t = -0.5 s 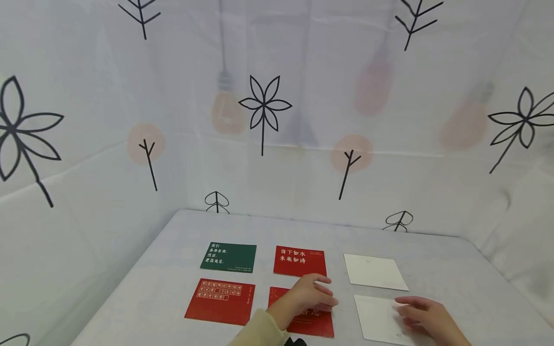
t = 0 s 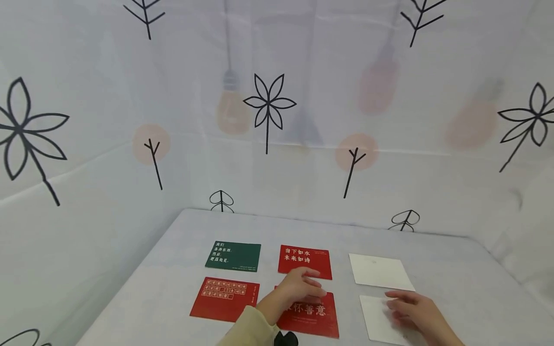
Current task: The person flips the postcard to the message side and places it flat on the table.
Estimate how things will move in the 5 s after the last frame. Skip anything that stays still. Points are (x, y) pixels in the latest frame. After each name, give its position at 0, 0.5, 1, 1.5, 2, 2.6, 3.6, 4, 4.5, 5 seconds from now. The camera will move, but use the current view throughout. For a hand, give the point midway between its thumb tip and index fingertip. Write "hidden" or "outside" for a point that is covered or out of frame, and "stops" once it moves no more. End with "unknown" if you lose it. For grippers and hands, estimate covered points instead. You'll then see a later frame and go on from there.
left hand: (332, 285) (318, 276) (307, 270) (298, 264) (294, 261) (289, 258) (284, 252) (285, 254) stops
right hand: (397, 302) (383, 292) (371, 286) (363, 279) (356, 274) (349, 267) (344, 255) (340, 257) stops

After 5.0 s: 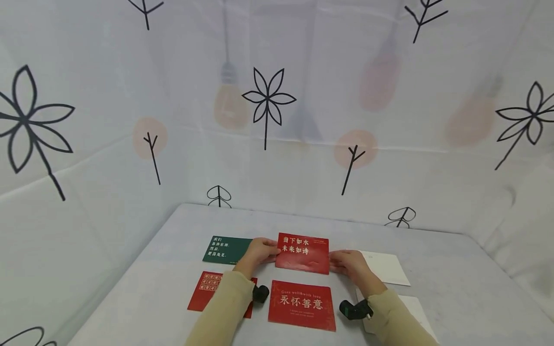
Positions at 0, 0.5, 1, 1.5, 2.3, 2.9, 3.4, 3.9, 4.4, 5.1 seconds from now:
right hand: (340, 255) (342, 254) (342, 249) (343, 246) (343, 245) (342, 244) (339, 247) (339, 248) (339, 249) (338, 253)

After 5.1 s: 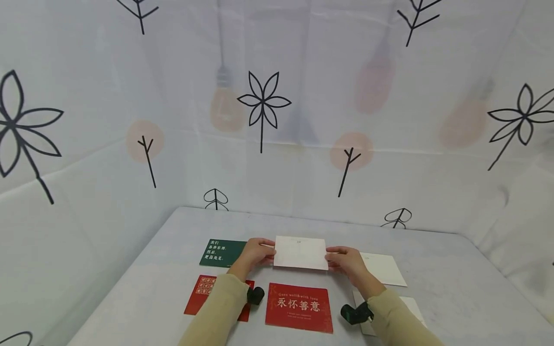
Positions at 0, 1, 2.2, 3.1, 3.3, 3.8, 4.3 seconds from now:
left hand: (283, 249) (282, 256) (281, 257) (281, 259) (281, 262) (282, 266) (281, 272)
right hand: (335, 254) (333, 262) (332, 264) (336, 268) (335, 271) (334, 278) (334, 284)

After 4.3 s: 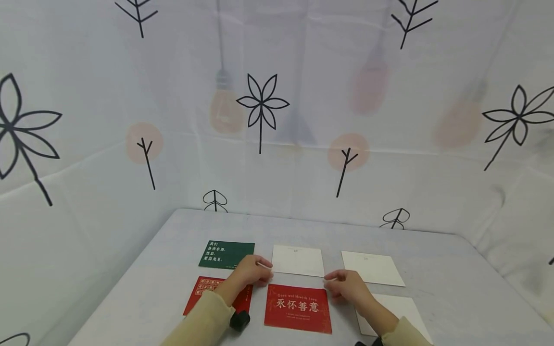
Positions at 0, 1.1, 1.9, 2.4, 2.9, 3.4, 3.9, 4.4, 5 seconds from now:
red postcard with four large characters and white back: (298, 309) (298, 309) (300, 308) (300, 302) (299, 294) (299, 291) (301, 287) (302, 283) (302, 288)
left hand: (280, 273) (279, 289) (279, 292) (279, 288) (278, 288) (278, 286) stops
right hand: (333, 284) (337, 298) (339, 302) (338, 300) (338, 293) (338, 294) (340, 291) stops

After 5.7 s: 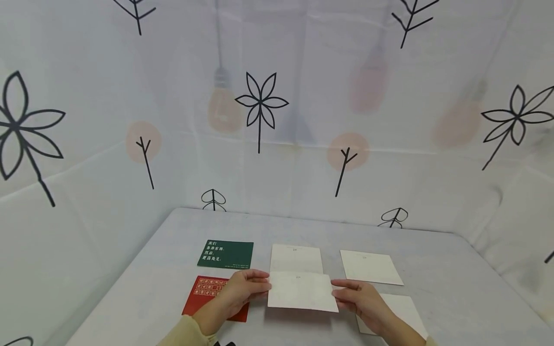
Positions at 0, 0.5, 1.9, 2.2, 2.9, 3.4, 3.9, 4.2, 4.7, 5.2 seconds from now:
red postcard with four large characters and white back: (301, 291) (300, 292) (299, 303) stops
left hand: (279, 282) (278, 282) (279, 295) (279, 296) (279, 297) (278, 295) (273, 288) (267, 284) (251, 273) (238, 266)
right hand: (340, 289) (339, 291) (336, 304) (337, 305) (337, 306) (336, 303) (329, 298) (323, 293) (312, 291) (298, 289)

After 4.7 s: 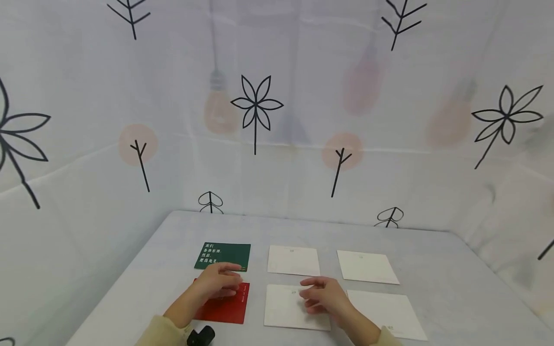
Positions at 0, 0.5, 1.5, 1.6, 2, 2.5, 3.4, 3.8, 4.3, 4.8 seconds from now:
left hand: (248, 274) (236, 268) (216, 259) (214, 258) (211, 255) (208, 252) stops
right hand: (309, 291) (295, 289) (274, 277) (273, 276) (268, 271) (261, 265) (259, 251) stops

